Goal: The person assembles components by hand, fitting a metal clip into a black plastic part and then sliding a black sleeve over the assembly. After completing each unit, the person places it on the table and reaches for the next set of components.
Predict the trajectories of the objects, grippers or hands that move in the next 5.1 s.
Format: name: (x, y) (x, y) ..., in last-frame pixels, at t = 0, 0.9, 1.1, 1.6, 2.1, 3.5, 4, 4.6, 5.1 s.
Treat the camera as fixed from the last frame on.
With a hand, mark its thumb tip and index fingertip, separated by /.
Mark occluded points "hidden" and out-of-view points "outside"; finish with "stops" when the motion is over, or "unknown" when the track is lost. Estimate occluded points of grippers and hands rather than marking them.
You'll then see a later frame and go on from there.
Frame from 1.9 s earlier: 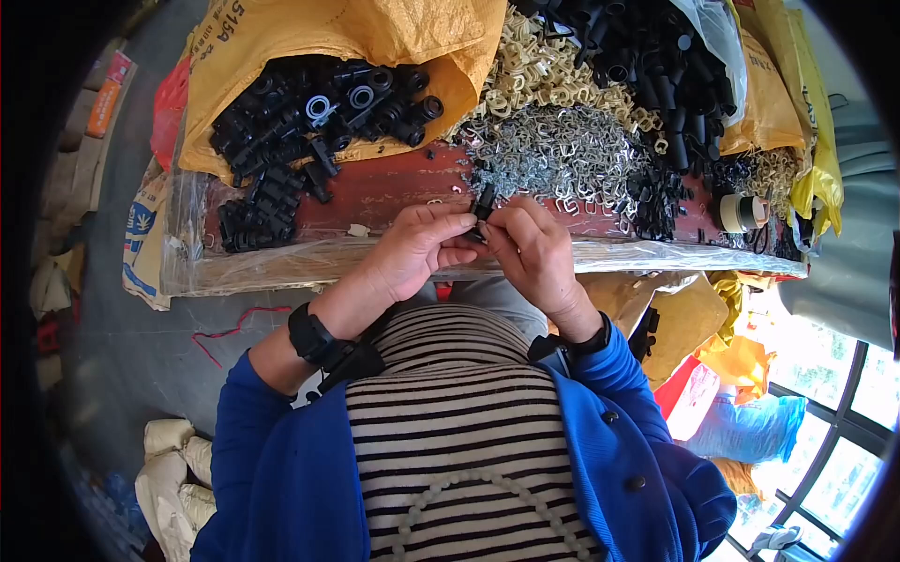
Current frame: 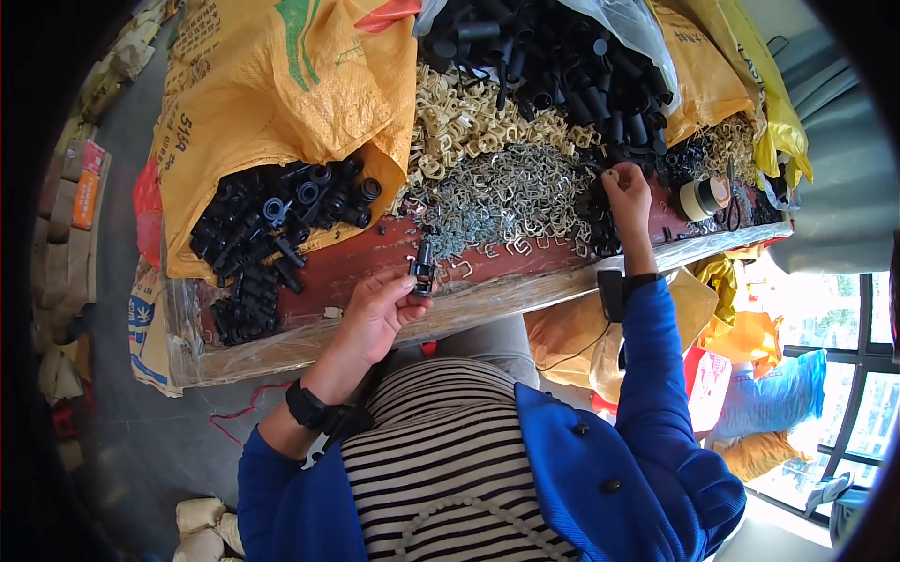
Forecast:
black plastic core: hidden (432, 280) (435, 288) (450, 272) (451, 267) (425, 271) (463, 267) (482, 250) (457, 243)
beige plastic clip: (612, 173) (436, 294) (435, 294) (452, 283) (452, 276) hidden hidden (476, 254) (454, 255)
black cylindrical sleeve: hidden hidden hidden hidden hidden hidden hidden (616, 130) (612, 165)
right hand: (606, 173)/(613, 168) (446, 293)/(435, 284) (444, 289)/(437, 283) (457, 279)/(454, 271) (599, 212)/(608, 200) (439, 270)/(436, 258) (464, 268)/(470, 253) (612, 159)/(626, 142) (591, 174)/(612, 157)

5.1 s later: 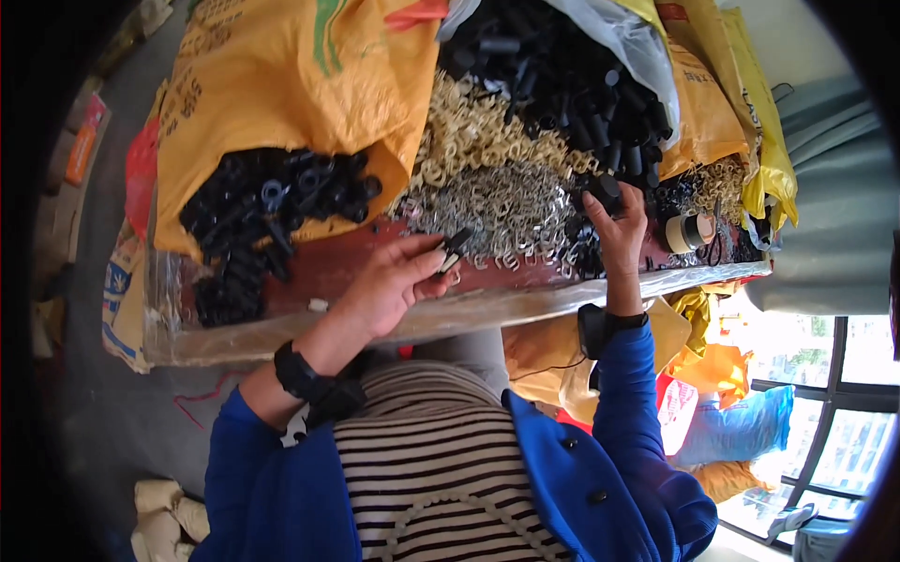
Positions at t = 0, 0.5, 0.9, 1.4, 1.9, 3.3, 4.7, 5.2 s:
black plastic core: (453, 250) (419, 277) (418, 300) hidden hidden hidden hidden hidden
black cylindrical sleeve: (607, 192) (471, 263) (453, 300) (483, 284) (486, 333) hidden hidden (289, 299)
left hand: (436, 250)/(451, 241) (401, 282)/(415, 263) (412, 296)/(423, 284) (459, 277)/(459, 265) (472, 316)/(473, 280) (298, 262)/(303, 239) (432, 275)/(426, 273) (422, 277)/(420, 284)
right hand: (586, 199)/(609, 186) (477, 276)/(485, 235) (460, 319)/(458, 276) (477, 311)/(477, 264) (487, 376)/(446, 297) (485, 263)/(487, 256) (442, 285)/(440, 284) (442, 294)/(444, 287)

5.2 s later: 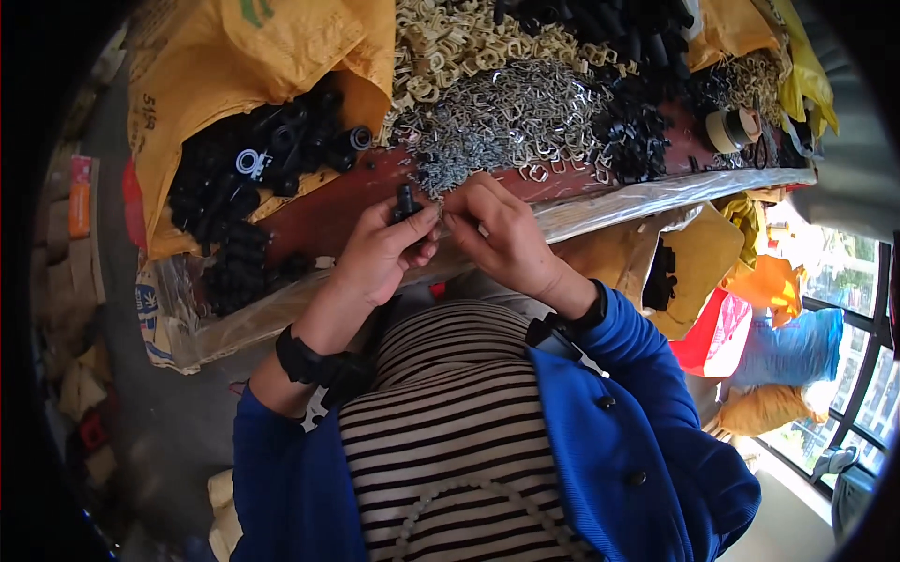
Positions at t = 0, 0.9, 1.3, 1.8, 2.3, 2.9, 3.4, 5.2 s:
black plastic core: (406, 207) (435, 185) (432, 191) (425, 228) (439, 225) (456, 178) (444, 179) (475, 215)
left hand: (428, 206)/(428, 215) (457, 185)/(459, 193) (459, 193)/(457, 199) (446, 231)/(438, 215) (466, 230)/(456, 224) (481, 186)/(478, 190) (477, 179)/(472, 187) (468, 219)/(480, 217)
right hand: (453, 221)/(454, 213) (480, 197)/(482, 185) (479, 200)/(478, 187) (461, 216)/(465, 243) (476, 211)/(472, 232) (498, 199)/(503, 190) (482, 193)/(486, 193) (483, 233)/(485, 225)

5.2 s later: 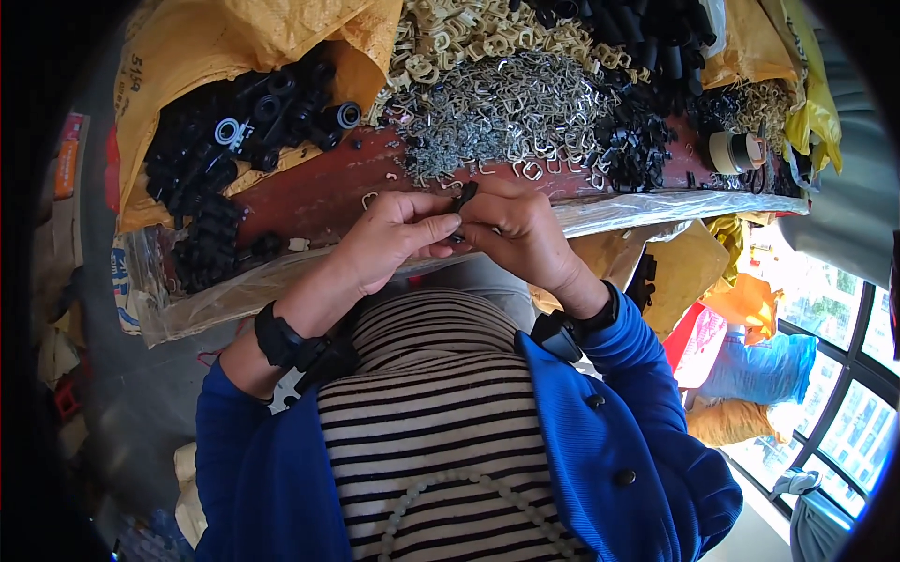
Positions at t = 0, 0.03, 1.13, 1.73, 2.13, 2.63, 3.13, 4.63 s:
black plastic core: (461, 211) (460, 212) (461, 189) (444, 204) (421, 214) (456, 196) (473, 191) (483, 169)
left hand: (453, 215)/(467, 213) (451, 216)/(465, 215) (441, 191)/(460, 189) (420, 216)/(436, 201) (398, 223)/(419, 211) (431, 199)/(446, 196) (451, 194)/(464, 190) (458, 171)/(479, 168)
right hand: (468, 230)/(471, 223) (466, 232)/(469, 225) (547, 162)/(551, 136) (458, 265)/(445, 221) (434, 271)/(421, 225) (473, 241)/(458, 207) (492, 240)/(483, 201) (542, 164)/(539, 175)

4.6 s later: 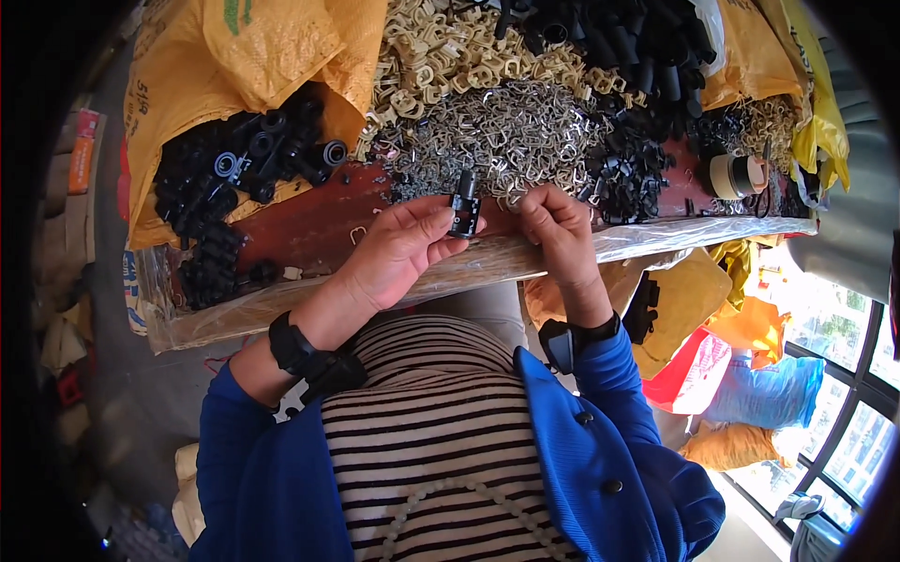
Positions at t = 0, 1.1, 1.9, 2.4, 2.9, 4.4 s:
black plastic core: (464, 207) (407, 242) (462, 236) (429, 225) (364, 226) (447, 235)
U-shaped metal clip: hidden (419, 245) (436, 236) (446, 232) hidden hidden
beige plastic clip: hidden hidden hidden hidden (498, 80) (448, 241)
left hand: (438, 209)/(461, 204) (381, 247)/(408, 231) (446, 243)/(463, 235) (412, 233)/(432, 226) (349, 239)/(371, 232) (433, 234)/(452, 234)
right hand: (527, 198)/(524, 210) (436, 248)/(438, 245) (472, 254)/(481, 236) (513, 129)/(513, 112) (505, 91)/(510, 79) (586, 186)/(600, 177)

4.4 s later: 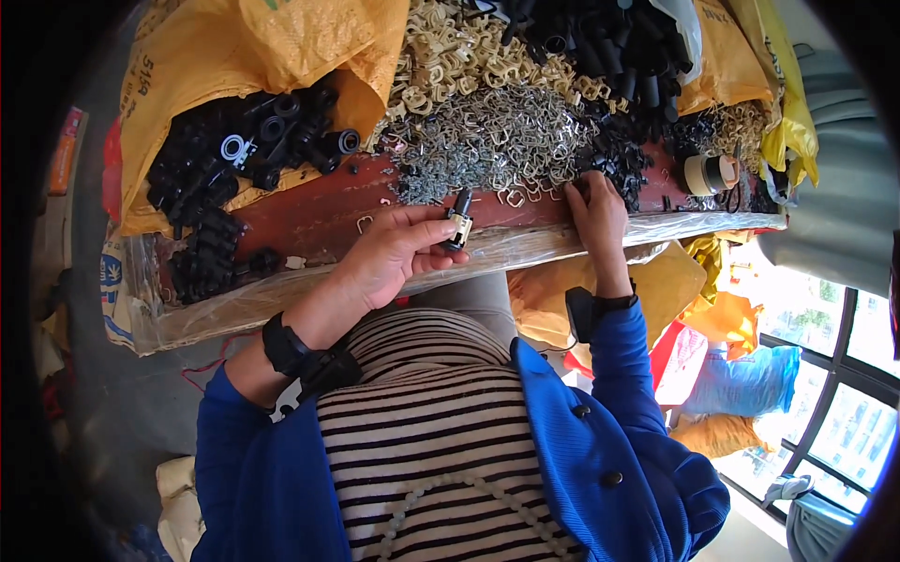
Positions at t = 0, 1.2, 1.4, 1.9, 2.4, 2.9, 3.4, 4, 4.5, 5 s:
black plastic core: (457, 222) (436, 211) (424, 221) (299, 287) (255, 354) (247, 354) (248, 350) (293, 278) (418, 194) (422, 252)
beige plastic clip: (458, 228) (439, 215) (425, 226) (302, 288) (253, 351) (244, 352) (247, 348) (294, 286) (420, 202) (423, 256)
small black plastic insert: hidden hidden hidden hidden hidden hidden hidden hidden (490, 194) (430, 261)
left hand: (446, 220)/(461, 222) (421, 213)/(436, 208) (410, 223)/(424, 220) (283, 296)/(303, 284) (245, 360)/(259, 343) (236, 365)/(249, 339) (240, 358)/(255, 341) (278, 284)/(301, 262) (401, 198)/(418, 187) (408, 257)/(423, 238)
right hand: (574, 183)/(587, 176) (479, 268)/(473, 256) (468, 333)/(452, 314) (463, 356)/(442, 329) (477, 337)/(463, 293) (606, 179)/(618, 163) (624, 163)/(637, 160) (609, 175)/(609, 170) (499, 193)/(493, 186) (435, 269)/(443, 261)

